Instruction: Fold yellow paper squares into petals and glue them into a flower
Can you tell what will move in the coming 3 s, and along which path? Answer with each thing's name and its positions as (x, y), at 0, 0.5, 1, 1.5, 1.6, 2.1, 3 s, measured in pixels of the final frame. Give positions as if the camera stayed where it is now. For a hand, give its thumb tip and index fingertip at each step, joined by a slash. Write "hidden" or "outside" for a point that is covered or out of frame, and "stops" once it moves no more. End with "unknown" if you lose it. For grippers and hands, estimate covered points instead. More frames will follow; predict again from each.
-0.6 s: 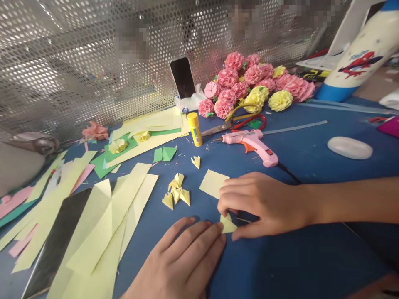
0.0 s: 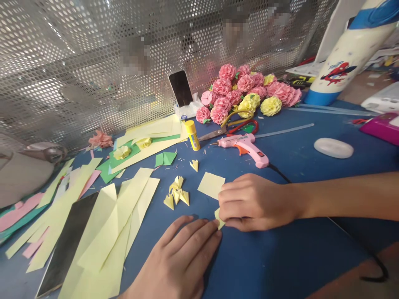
folded yellow paper petal: (219, 218) (221, 229) (221, 232) (222, 231) (222, 231) (222, 230) (223, 224)
left hand: (203, 262)/(221, 237) (206, 266)/(226, 240) (202, 264)/(226, 243) (209, 267)/(227, 243) (209, 267)/(227, 244) (210, 267)/(227, 244) (226, 292)/(234, 247)
right hand: (226, 220)/(229, 221) (230, 230)/(231, 232) (223, 224)/(226, 226) (225, 223)/(228, 226) (224, 224)/(227, 226) (220, 218)/(228, 222) (223, 207)/(215, 209)

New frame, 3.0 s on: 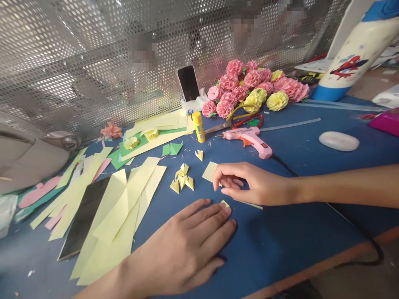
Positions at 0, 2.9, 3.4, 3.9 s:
folded yellow paper petal: (225, 205) hidden hidden (196, 178)

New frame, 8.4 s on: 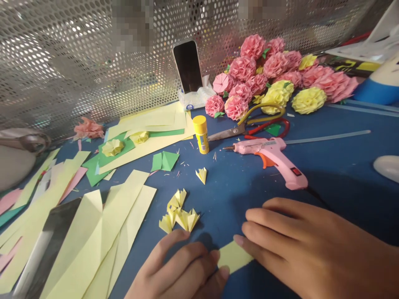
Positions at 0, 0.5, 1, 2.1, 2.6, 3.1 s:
yellow paper square: (234, 257) (235, 259) (232, 274) (237, 279) stops
left hand: (219, 266)/(219, 265) (235, 273)/(221, 264) (217, 253)/(219, 268) unknown
right hand: (265, 245)/(250, 252) (235, 269)/(245, 246) (247, 259)/(266, 271) (263, 289)/(259, 283) (261, 288)/(253, 279) (267, 286)/(271, 282)

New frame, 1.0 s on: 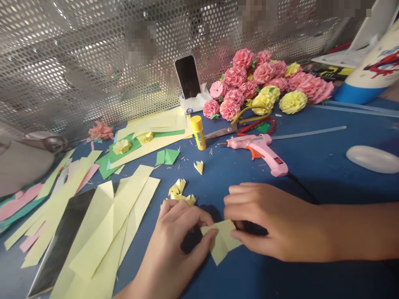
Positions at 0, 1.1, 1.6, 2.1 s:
yellow paper square: (221, 239) (226, 245) stops
right hand: (235, 231)/(249, 236) (245, 248)/(245, 250) (244, 250)/(241, 249) (249, 249)/(254, 248)

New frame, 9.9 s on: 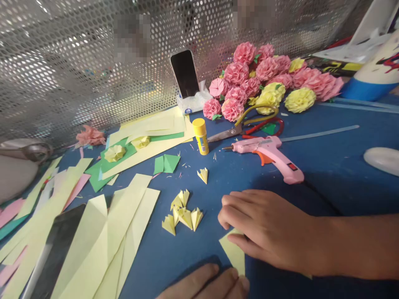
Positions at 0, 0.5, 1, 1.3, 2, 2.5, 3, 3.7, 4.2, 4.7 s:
yellow paper square: (234, 250) (235, 248) (235, 250) (244, 277) (237, 264) (238, 262) (247, 273) (246, 272) (245, 269) (243, 267)
right hand: (229, 228)/(230, 232) (237, 212)/(239, 219) (238, 250)/(234, 238) (245, 259)/(247, 277) (242, 253)/(238, 251) (239, 240)/(226, 231) (257, 252)/(244, 258) (263, 271)/(255, 272) (260, 282)/(248, 259) (263, 252)/(286, 255)

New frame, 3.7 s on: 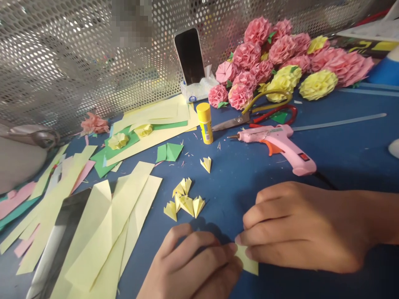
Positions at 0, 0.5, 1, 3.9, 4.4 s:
yellow paper square: (247, 259) (246, 256) (244, 254) (234, 237) (236, 238)
left hand: (232, 266)/(242, 263) (226, 272)/(239, 264) outside/(223, 273) unknown
right hand: (267, 259)/(256, 260) (263, 269)/(250, 247) (267, 241)/(292, 246) (248, 248)/(247, 232) (243, 247)/(240, 231)

